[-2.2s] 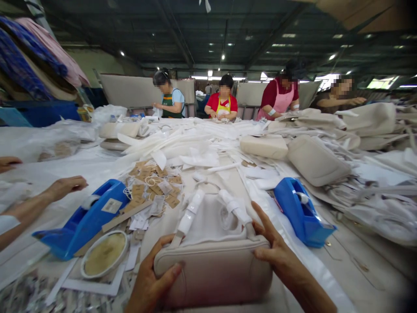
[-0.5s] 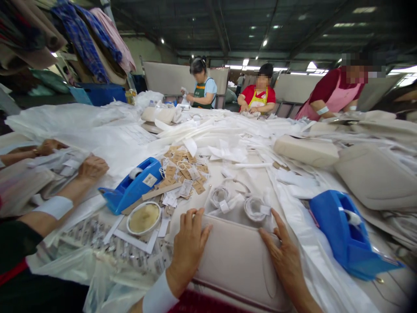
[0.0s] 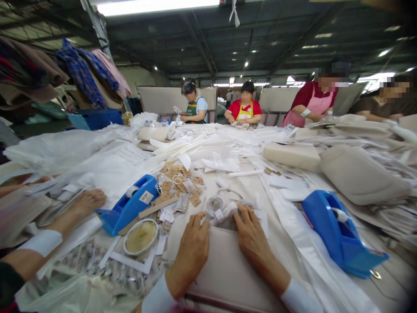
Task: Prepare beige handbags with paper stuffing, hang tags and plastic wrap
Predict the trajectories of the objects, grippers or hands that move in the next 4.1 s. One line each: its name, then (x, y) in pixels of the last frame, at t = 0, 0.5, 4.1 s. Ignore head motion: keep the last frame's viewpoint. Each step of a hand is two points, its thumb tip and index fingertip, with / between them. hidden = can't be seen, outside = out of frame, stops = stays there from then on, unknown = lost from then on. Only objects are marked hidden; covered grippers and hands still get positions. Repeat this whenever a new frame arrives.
beige handbag: (225, 259) (222, 254) (237, 233)
left hand: (206, 232)/(214, 224) (216, 208)/(215, 202) (240, 176)/(249, 175)
right hand: (243, 224)/(234, 217) (237, 227)/(229, 215) (262, 165)/(264, 173)

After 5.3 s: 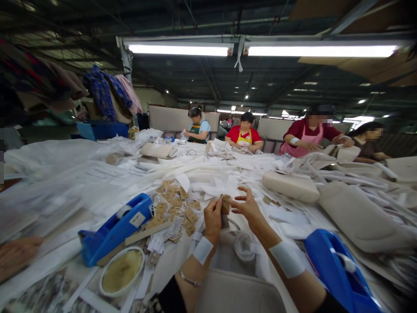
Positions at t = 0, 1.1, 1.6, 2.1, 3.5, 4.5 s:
brown hang tag with string and label: (225, 207) (222, 215) (220, 215) (219, 220) (227, 221) (228, 215)
loose brown cardboard tag: hidden (235, 203) (245, 192) (272, 200) stops
left hand: (222, 200)/(226, 200) (220, 201)/(224, 206) (217, 200)/(222, 204) (220, 200)/(221, 206) (235, 206)/(233, 210) (234, 205)/(229, 208)
right hand: (230, 201)/(237, 191) (229, 198)/(229, 178) (237, 189)/(232, 177) (237, 181)/(236, 176) (235, 205)/(235, 205) (237, 220)/(238, 210)

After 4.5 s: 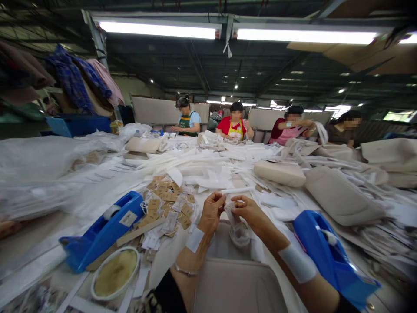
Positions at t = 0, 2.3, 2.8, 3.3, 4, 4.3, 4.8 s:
brown hang tag with string and label: (222, 207) (229, 212) (232, 200) (232, 202) (230, 201) (241, 201) (256, 212)
left hand: (228, 196)/(223, 200) (226, 217)/(227, 208) (225, 205)/(221, 200) (224, 197)/(217, 192) (229, 203)/(229, 197) (227, 210)/(234, 204) (221, 210)/(226, 207)
right hand: (231, 210)/(232, 201) (234, 215)/(232, 216) unknown

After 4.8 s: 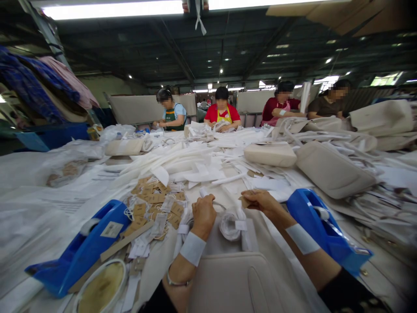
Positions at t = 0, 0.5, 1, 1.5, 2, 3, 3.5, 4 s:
beige handbag: (228, 271) (229, 273) (230, 272) (228, 272) (226, 281) (230, 284) (230, 283) (232, 290)
translucent plastic bag: (287, 256) (287, 256) (287, 256) (287, 256) (287, 256) (312, 270) (307, 263) (250, 231)
left hand: (210, 204)/(216, 200) (202, 203)/(206, 201) (204, 205)/(209, 203) (204, 205)/(209, 203) (205, 203)/(210, 200) (205, 204)/(210, 200) (205, 203)/(210, 195) (239, 214)/(242, 194)

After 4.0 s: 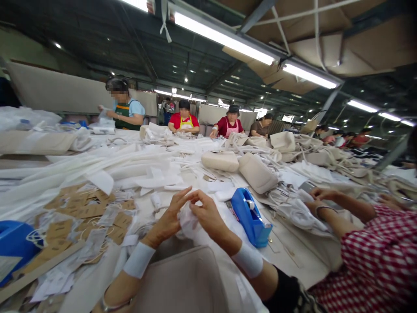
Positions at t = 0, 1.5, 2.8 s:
beige handbag: (179, 280) (179, 280) (176, 290)
translucent plastic bag: (195, 224) (196, 281) (228, 295)
left hand: (191, 215)/(195, 196) (184, 219)/(190, 217) (166, 210)/(173, 208)
right hand: (192, 207)/(190, 201) (254, 277)/(237, 252) (232, 250)/(232, 250)

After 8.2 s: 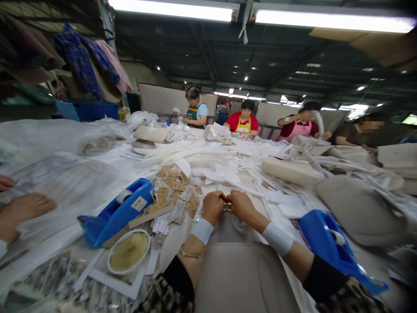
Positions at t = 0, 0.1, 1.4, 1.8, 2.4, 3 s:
left hand: (221, 200)/(227, 200) (220, 199)/(226, 199) (218, 200)/(224, 199) (225, 196)/(228, 197) (222, 193)/(225, 192) (227, 188)/(227, 199)
right hand: (234, 203)/(227, 203) (231, 203)/(225, 203) (235, 202)/(229, 204) (234, 200)/(230, 203) (228, 201)/(227, 193) (227, 199)/(227, 190)

